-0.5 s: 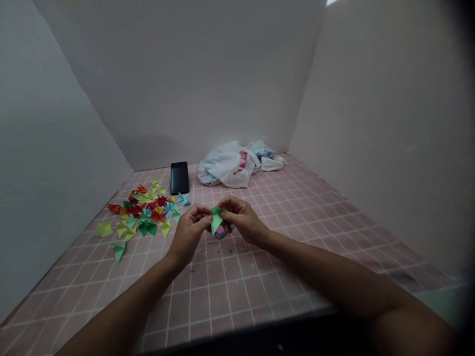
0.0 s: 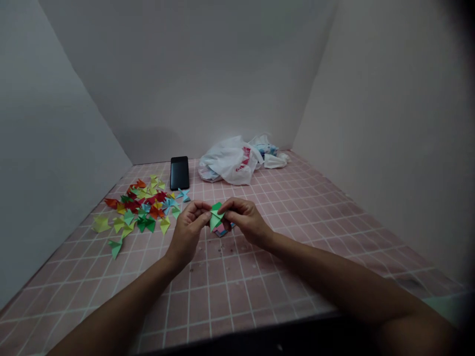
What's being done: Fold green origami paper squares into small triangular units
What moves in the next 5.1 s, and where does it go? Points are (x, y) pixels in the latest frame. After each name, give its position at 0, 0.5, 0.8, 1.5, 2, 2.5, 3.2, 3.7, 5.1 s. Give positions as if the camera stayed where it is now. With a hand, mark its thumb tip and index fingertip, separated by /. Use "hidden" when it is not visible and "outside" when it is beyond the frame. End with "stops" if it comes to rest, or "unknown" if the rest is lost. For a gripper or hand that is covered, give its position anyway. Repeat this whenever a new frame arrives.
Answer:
light green origami paper: (215, 220) (214, 220) (214, 218) (211, 216) (214, 212) outside outside outside outside
left hand: (213, 213)/(210, 209) (211, 210)/(207, 206) (210, 209)/(206, 207) (202, 212)/(202, 211) (207, 213)/(206, 210) (220, 324)/(205, 301) outside outside outside
right hand: (223, 215)/(220, 214) (221, 217)/(218, 213) (220, 217)/(218, 211) (232, 205)/(224, 196) (232, 199)/(228, 194) outside/(239, 311) outside outside outside

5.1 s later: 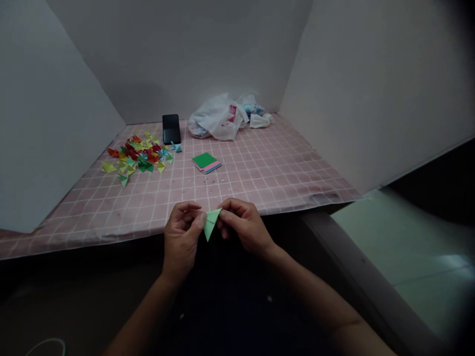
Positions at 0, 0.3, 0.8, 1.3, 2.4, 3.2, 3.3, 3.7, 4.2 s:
left hand: (206, 213)/(198, 209) (205, 212)/(198, 209) (208, 216)/(201, 211) (207, 218)/(199, 213) (206, 213)/(205, 221) (206, 214)/(206, 225) (208, 216)/(207, 227) (208, 219)/(211, 224) (206, 219)/(207, 227)
right hand: (216, 213)/(219, 219) (219, 208)/(220, 218) (212, 213)/(221, 225) (213, 214)/(221, 228) (206, 215)/(214, 220) (209, 213)/(217, 223) (208, 214)/(214, 221) (211, 210)/(218, 219) (209, 213)/(215, 219)

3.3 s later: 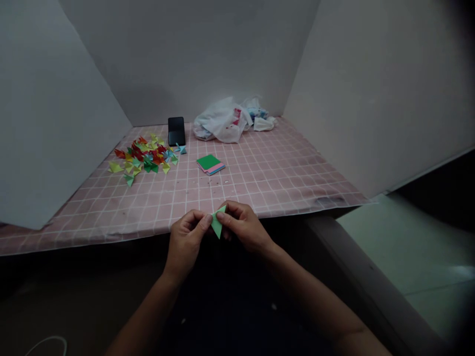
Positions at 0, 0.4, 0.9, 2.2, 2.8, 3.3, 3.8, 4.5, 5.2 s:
light green origami paper: (217, 223) (221, 225) (218, 227) (212, 220) (211, 220) (214, 220) (212, 211) (219, 215) (218, 231)
left hand: (213, 217)/(210, 227) (212, 219)/(215, 225) (210, 219)/(211, 227) (211, 216)/(212, 226) (211, 215)/(213, 226) (208, 214)/(208, 220) (214, 214)/(210, 205) (213, 223)/(217, 221) (206, 218)/(212, 217)
right hand: (213, 214)/(218, 221) (215, 210)/(222, 219) (213, 213)/(219, 220) (211, 218)/(214, 223) (211, 220)/(215, 225) (215, 220)/(217, 226) (219, 215)/(215, 223) (225, 215)/(218, 214) (219, 228)/(212, 226)

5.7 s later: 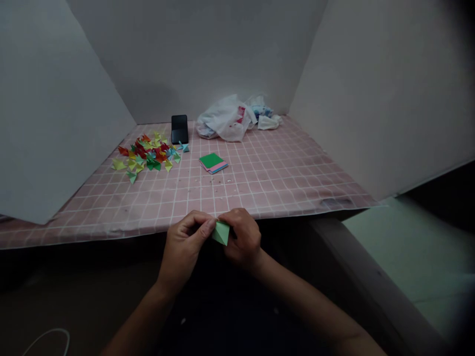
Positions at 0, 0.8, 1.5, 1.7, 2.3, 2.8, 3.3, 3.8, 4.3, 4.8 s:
light green origami paper: (221, 232) (220, 231) (211, 226) (212, 225) (210, 220) (209, 225) (212, 230) (212, 234) (210, 238) (211, 241)
left hand: (215, 221)/(215, 228) (212, 222)/(211, 228) (204, 221)/(204, 228) (205, 221)/(207, 227) (207, 230)/(202, 231) (208, 228)/(202, 221) (209, 233)/(205, 227) (207, 236)/(203, 229) (205, 240)/(199, 231) (204, 242)/(205, 236)
right hand: (222, 225)/(215, 223) (224, 225)/(215, 223) (215, 222)/(216, 213) (225, 214)/(223, 209) (215, 223)/(217, 223) (217, 228)/(218, 232) (221, 227)/(218, 235) (219, 231)/(217, 237) (218, 234)/(215, 235) (217, 235)/(215, 240)

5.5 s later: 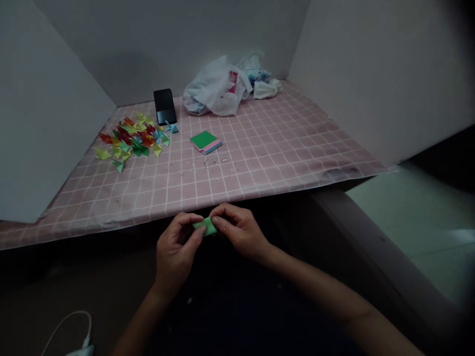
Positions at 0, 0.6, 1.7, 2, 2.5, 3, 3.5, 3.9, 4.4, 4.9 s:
light green origami paper: (207, 226) (208, 228) (206, 229) (209, 225) (209, 226) (209, 224) (207, 229) (196, 163) (190, 125) (192, 132)
left hand: (202, 227)/(203, 221) (203, 227)/(203, 222) (206, 229)/(208, 226) (209, 226)/(207, 221) (206, 224)/(202, 237) (212, 226)/(211, 239) (205, 217)/(202, 233) (205, 165)/(203, 177) (200, 126)/(195, 136) (193, 127)/(192, 140)
right hand: (212, 219)/(210, 225) (213, 220)/(210, 226) (210, 225)/(211, 229) (214, 220)/(215, 225) (214, 222)/(219, 227) (216, 223)/(221, 228) (209, 224)/(216, 229) (202, 159)/(209, 165) (195, 125)/(200, 128) (193, 129)/(199, 134)

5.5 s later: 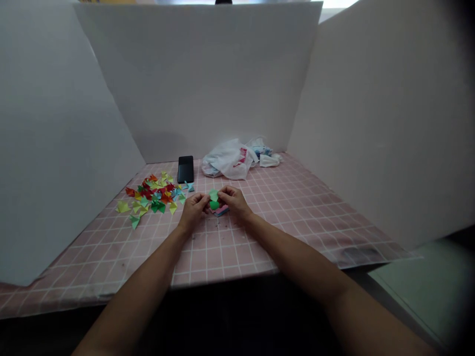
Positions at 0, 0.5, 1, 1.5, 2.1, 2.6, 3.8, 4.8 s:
left hand: (213, 195)/(210, 202) (213, 195)/(212, 198) (215, 196)/(213, 202) (215, 196)/(212, 203) (212, 195)/(207, 193) (211, 195)/(207, 193) (211, 196)/(211, 192) (212, 198)/(212, 195)

